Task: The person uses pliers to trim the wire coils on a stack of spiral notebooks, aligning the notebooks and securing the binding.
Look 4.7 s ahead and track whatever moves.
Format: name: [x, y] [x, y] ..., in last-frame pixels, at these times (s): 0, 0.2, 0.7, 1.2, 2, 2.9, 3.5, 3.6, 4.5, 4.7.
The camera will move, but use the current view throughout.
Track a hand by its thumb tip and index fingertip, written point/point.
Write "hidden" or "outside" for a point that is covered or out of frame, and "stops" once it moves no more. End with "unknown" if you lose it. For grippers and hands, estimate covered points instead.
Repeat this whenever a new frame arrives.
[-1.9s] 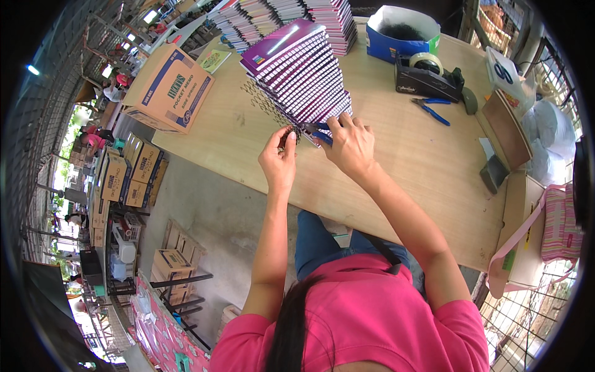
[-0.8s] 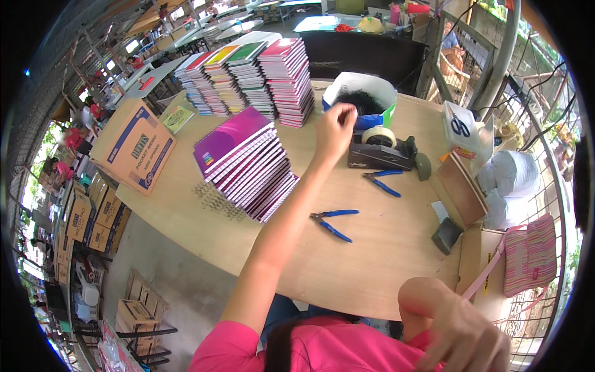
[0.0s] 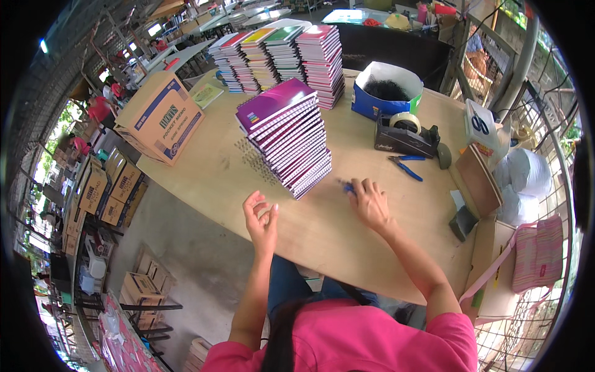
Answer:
blue-handled pliers: [349, 187] [320, 194] [303, 185] [302, 181] [298, 178] [293, 173] [298, 171] [295, 168] [320, 171] [365, 192]
left hand: [277, 206]/[262, 193] [286, 196]/[269, 180] [277, 180]/[271, 175] [276, 179]/[271, 174] [272, 177]/[271, 172] [267, 175]/[265, 167] [267, 172]/[266, 163] [267, 170]/[266, 162] [267, 188]/[268, 181] [324, 190]/[327, 181]
right hand: [348, 197]/[356, 185] [318, 205]/[330, 189] [306, 193]/[316, 175] [304, 190]/[315, 173] [300, 184]/[311, 171] [297, 183]/[308, 165] [299, 180]/[312, 162] [297, 179]/[309, 161] [314, 182]/[329, 170] [360, 198]/[373, 181]

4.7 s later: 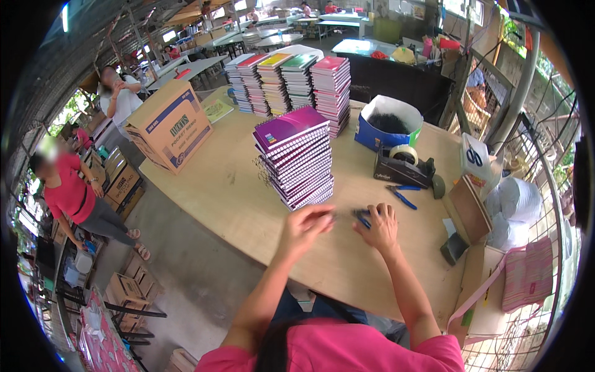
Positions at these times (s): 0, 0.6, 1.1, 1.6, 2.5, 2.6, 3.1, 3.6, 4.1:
left hand: [328, 211]/[331, 203] [351, 229]/[362, 218] outside/[306, 364] [247, 288]/[244, 278] [274, 290]/[272, 291] [277, 288]/[275, 289] stops
right hand: [358, 222]/[371, 207] [371, 236]/[373, 208] outside [299, 282]/[289, 268] [310, 305]/[275, 274] [308, 308]/[274, 282] [263, 251]/[285, 263] [283, 222]/[293, 246] [291, 219]/[298, 241]

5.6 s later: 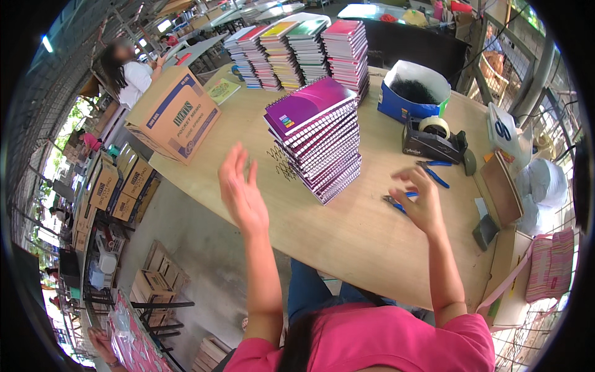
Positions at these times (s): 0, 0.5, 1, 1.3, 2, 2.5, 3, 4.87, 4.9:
blue-handled pliers: [399, 201] [399, 201] [392, 194] [334, 177] [322, 173] [322, 172] [318, 171] [320, 164] [319, 163]
left hand: [232, 177]/[231, 147] [246, 107]/[271, 99] [267, 197]/[266, 175] [290, 174]/[277, 165] [291, 172]/[283, 170] [291, 172]/[285, 168] [291, 172]/[285, 169] [285, 169]/[281, 160] [285, 169]/[281, 160]
right hand: [393, 189]/[399, 173] [337, 99]/[347, 71] [387, 209]/[395, 188] [336, 188]/[349, 169] [335, 183]/[339, 164] [328, 181]/[341, 163] [333, 184]/[340, 170] [326, 173]/[342, 155] [326, 173]/[341, 155]

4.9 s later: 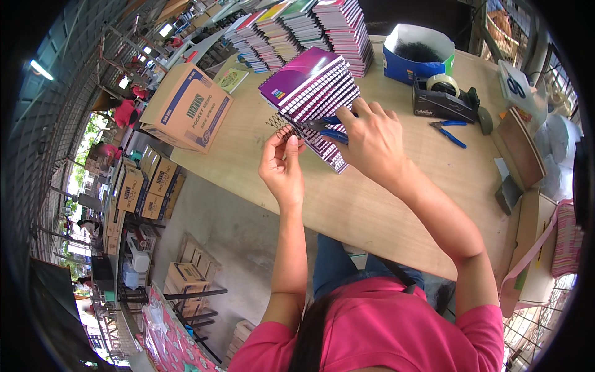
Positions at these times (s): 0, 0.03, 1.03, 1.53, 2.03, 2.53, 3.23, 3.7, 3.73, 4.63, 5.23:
blue-handled pliers: [325, 127] [325, 127] [321, 124] [316, 118] [310, 115] [324, 112] [430, 138] [320, 131] [320, 132] [320, 135] [324, 144]
bunch of black wire clippings: [287, 135] [287, 135] [278, 128] [277, 128] [276, 127] [270, 132] hidden hidden hidden hidden hidden
left hand: [291, 136]/[288, 128] [292, 136]/[288, 128] [283, 131]/[279, 121] [281, 129]/[278, 122] [276, 127]/[270, 112] [271, 134]/[267, 123] [248, 89]/[249, 60] [285, 81]/[290, 70] stops
right hand: [333, 137]/[346, 117] [333, 136]/[346, 117] [337, 138]/[345, 123] [337, 129]/[340, 113] [321, 126]/[332, 100] [334, 120]/[342, 101] [422, 160]/[429, 120] [325, 149]/[332, 116] [325, 149]/[332, 117] [323, 152]/[336, 135] [324, 157]/[334, 143]

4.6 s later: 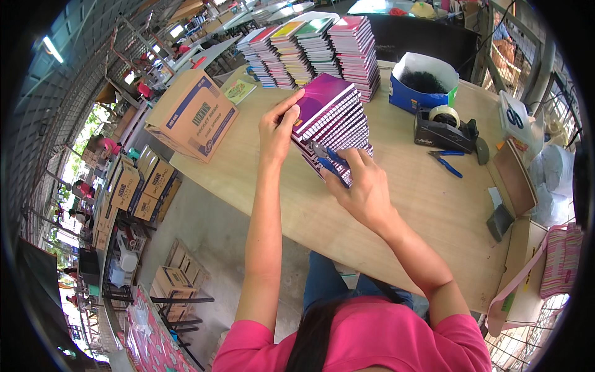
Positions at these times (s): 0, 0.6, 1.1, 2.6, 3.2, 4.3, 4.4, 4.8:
blue-handled pliers: [327, 159] [330, 168] [333, 170] [338, 185] stops
right hand: [329, 176]/[342, 160] [329, 181]/[340, 168] [333, 183]/[347, 163] [337, 179]/[333, 185] [336, 183]/[338, 181] [336, 194]/[345, 183] [339, 195]/[351, 177] [342, 194]/[353, 175]

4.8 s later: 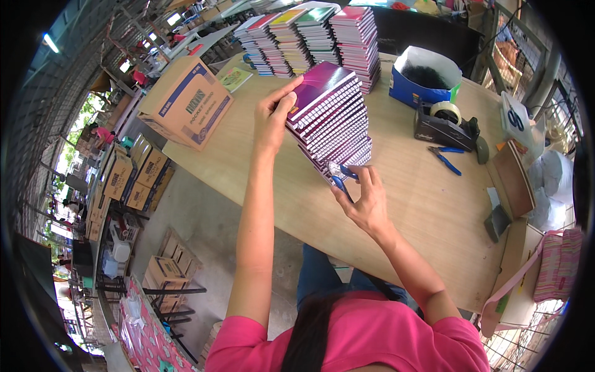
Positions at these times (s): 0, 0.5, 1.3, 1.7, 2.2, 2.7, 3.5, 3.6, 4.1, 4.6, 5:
blue-handled pliers: [340, 177] [340, 178] [341, 189] [339, 184] [343, 186] [340, 189] [345, 203] [346, 200] [348, 193] stops
right hand: [340, 187]/[352, 168] [338, 189]/[351, 171] [343, 182]/[338, 187] [339, 195]/[351, 178] [342, 194]/[355, 180] [339, 196]/[353, 184] [341, 196]/[344, 196] [341, 195]/[342, 196] [349, 195]/[351, 195] [345, 200]/[353, 194] [348, 203]/[360, 189]

